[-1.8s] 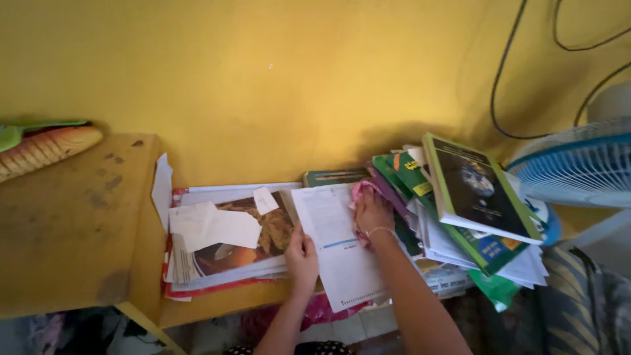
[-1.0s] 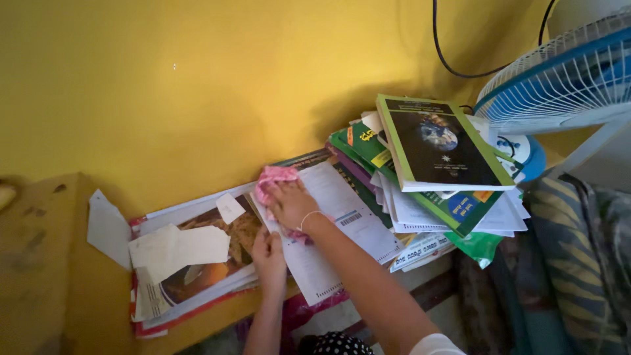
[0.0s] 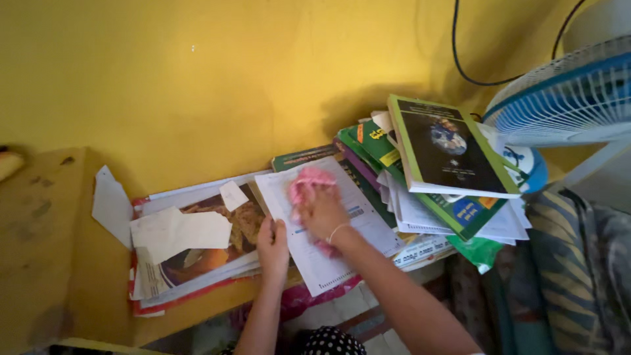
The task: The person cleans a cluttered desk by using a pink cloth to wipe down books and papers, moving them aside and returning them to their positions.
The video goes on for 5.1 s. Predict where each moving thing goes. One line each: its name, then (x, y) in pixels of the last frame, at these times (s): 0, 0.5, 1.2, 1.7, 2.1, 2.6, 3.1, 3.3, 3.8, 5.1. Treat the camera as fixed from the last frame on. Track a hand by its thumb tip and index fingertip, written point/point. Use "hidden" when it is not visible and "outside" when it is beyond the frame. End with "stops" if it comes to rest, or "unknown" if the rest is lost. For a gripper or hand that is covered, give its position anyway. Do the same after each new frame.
pink cloth: (311, 192) (290, 184) (328, 173) (288, 200) (299, 194) (343, 205) (282, 180) (279, 196) (335, 175) (295, 201)
white printed booklet: (327, 223) (327, 220) (323, 217) (327, 215) (329, 217) (327, 215) (331, 215) (330, 212) (324, 211) (324, 209)
right hand: (301, 206)/(306, 187) (288, 202)/(283, 179) (314, 183)/(318, 162) (301, 229)/(296, 206) (284, 207)/(281, 186) (332, 213)/(331, 195) (277, 197)/(270, 176) (282, 214)/(270, 197) (327, 182)/(329, 164) (297, 216)/(288, 197)

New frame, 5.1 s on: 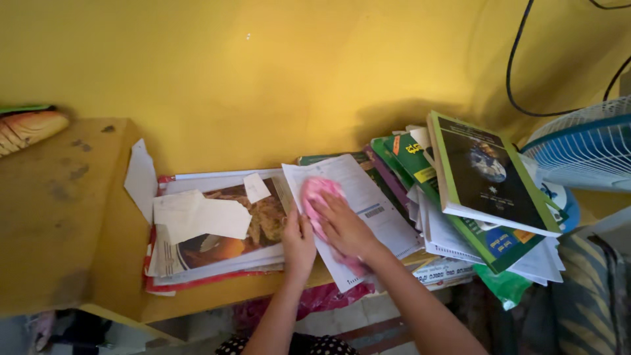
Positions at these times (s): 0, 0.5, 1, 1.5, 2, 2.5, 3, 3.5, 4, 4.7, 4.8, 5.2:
pink cloth: (322, 205) (338, 168) (355, 208) (321, 210) (381, 214) (349, 225) (331, 219) (383, 217) (320, 229) (314, 219) (317, 206) (380, 219)
white printed booklet: (350, 219) (350, 223) (347, 221) (348, 216) (341, 223) (327, 225) (315, 218) (326, 215) (339, 222) (337, 227) (335, 227) (329, 222)
left hand: (305, 217)/(299, 204) (304, 217)/(300, 203) (300, 218)/(294, 203) (300, 219)/(295, 203) (303, 213)/(304, 214) (288, 221)/(292, 219) (309, 246)/(303, 239) (310, 246)/(313, 245) (306, 251)/(299, 239) (299, 254)/(297, 240) (297, 256)/(297, 244) (299, 256)/(301, 245)
right hand: (322, 221)/(315, 200) (325, 178)/(326, 163) (348, 220)/(346, 200) (318, 231)/(313, 207) (375, 230)/(369, 209) (353, 255)/(348, 228) (310, 235)/(303, 212) (379, 225)/(380, 205) (316, 250)/(318, 220) (294, 239)/(291, 212) (294, 221)/(297, 194) (360, 214)/(373, 194)

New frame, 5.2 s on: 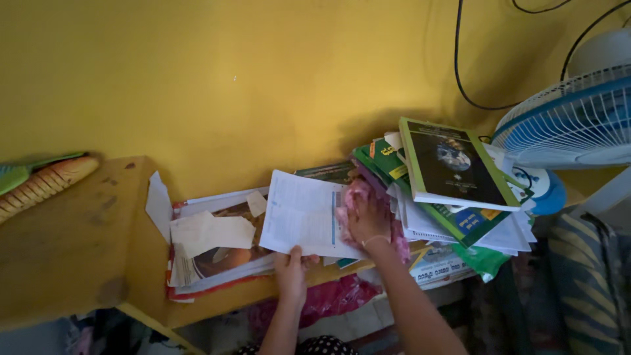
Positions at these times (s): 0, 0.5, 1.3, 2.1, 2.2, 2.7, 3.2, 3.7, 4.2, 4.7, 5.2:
pink cloth: (363, 209) (335, 227) (321, 226) (316, 214) (327, 223) (327, 216) (366, 200) (356, 235) (365, 243) (362, 248) (336, 218)
white printed booklet: (321, 217) (314, 220) (318, 221) (325, 215) (322, 217) (327, 217) (325, 215) (325, 221) (317, 223) (339, 231) (340, 236)
left hand: (298, 247)/(299, 239) (293, 249)/(296, 244) (296, 254)/(301, 252) (304, 253)/(305, 245) (300, 250)/(299, 241) (303, 248)/(307, 243) (303, 247)/(307, 243) (297, 246)/(300, 241) (313, 249)/(275, 237) (298, 229)/(298, 216) (298, 231)/(293, 217)
right hand: (346, 207)/(355, 189) (322, 239)/(319, 218) (301, 240)/(302, 219) (295, 231)/(293, 212) (313, 238)/(308, 219) (301, 230)/(298, 211) (346, 196)/(355, 181) (338, 239)/(338, 221) (346, 255)/(349, 230) (343, 251)/(336, 229) (317, 228)/(312, 212)

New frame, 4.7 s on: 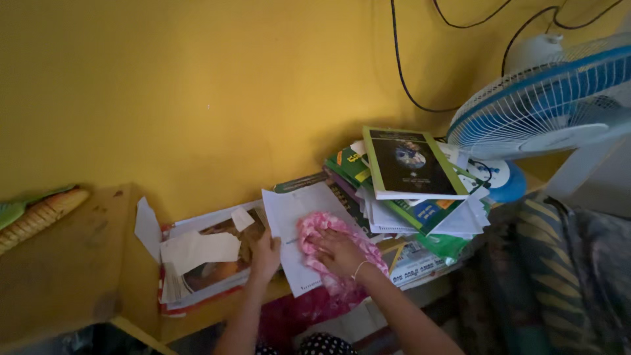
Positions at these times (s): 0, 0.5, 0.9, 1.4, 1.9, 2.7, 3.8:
pink cloth: (333, 247) (309, 223) (291, 209) (327, 202) (350, 226) (356, 237) (294, 234)
white printed booklet: (315, 237) (320, 243) (319, 238) (314, 238) (308, 240) (303, 230) (293, 228)
left hand: (278, 239)/(276, 227) (279, 243)/(274, 231) (279, 241)/(278, 230) (278, 241)/(275, 231) (273, 244)/(267, 230) (246, 228)/(247, 220) (278, 259)/(277, 252)
right hand: (316, 251)/(309, 233) (292, 234)/(287, 221) (275, 219)/(271, 205) (303, 200)/(316, 187) (332, 223)/(343, 206) (336, 231)/(341, 219) (275, 249)/(272, 230)

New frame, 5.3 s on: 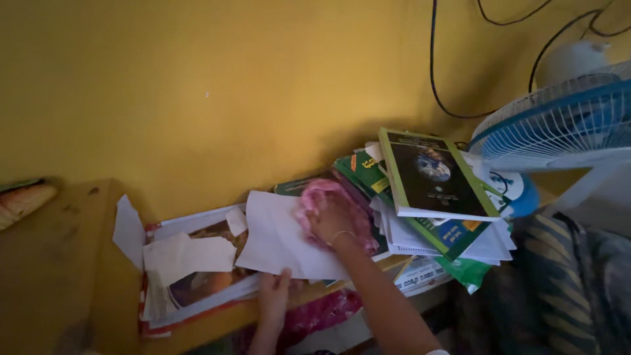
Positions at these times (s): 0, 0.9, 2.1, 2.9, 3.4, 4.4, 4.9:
pink cloth: (330, 209) (337, 214) (323, 234) (334, 199) (305, 241) (306, 195) (310, 248)
white printed booklet: (296, 237) (295, 238) (325, 243) (315, 248) (327, 239) (318, 244) (316, 233)
left hand: (288, 271)/(288, 266) (297, 276)/(270, 261) (292, 261)/(282, 245) (287, 255)/(275, 240) (282, 256)/(277, 244) (283, 254)/(270, 240) (279, 255)/(268, 238)
right hand: (309, 213)/(315, 196) (332, 219)/(337, 201) (305, 238)/(300, 221) (317, 199)/(321, 179) (286, 254)/(277, 236) (286, 198)/(294, 179) (290, 257)/(292, 231)

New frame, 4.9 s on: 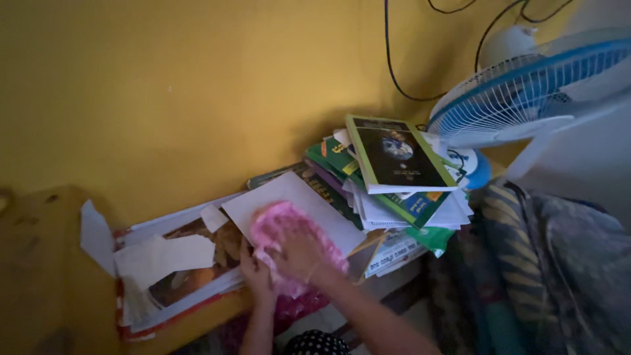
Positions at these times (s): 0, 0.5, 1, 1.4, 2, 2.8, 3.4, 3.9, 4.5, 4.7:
pink cloth: (288, 240) (331, 223) (334, 225) (339, 228) (335, 231) (336, 230) (337, 229) (336, 229) (329, 222) (324, 220)
white printed booklet: (293, 227) (267, 240) (170, 235) (299, 126) (397, 160) (389, 160) stops
brown illustrated book: (187, 264) (187, 264) (187, 264) (187, 264) (187, 264) (187, 264) (207, 258) (200, 221) (260, 238) (266, 235)
left hand: (258, 251)/(245, 236) (237, 258)/(224, 242) (202, 220)/(164, 192) (343, 172)/(340, 164) (383, 192)/(394, 181) (217, 298)/(210, 288) (207, 297)/(210, 289) (169, 242)/(170, 231) (218, 250)/(220, 243) (230, 248)/(231, 244)
right hand: (270, 251)/(269, 225) (318, 232)/(315, 210) (317, 230)/(318, 210) (318, 230)/(320, 209) (314, 236)/(322, 208) (319, 231)/(318, 211) (320, 230)/(319, 211) (319, 232)/(318, 212) (330, 224)/(322, 210) (329, 214)/(328, 201)

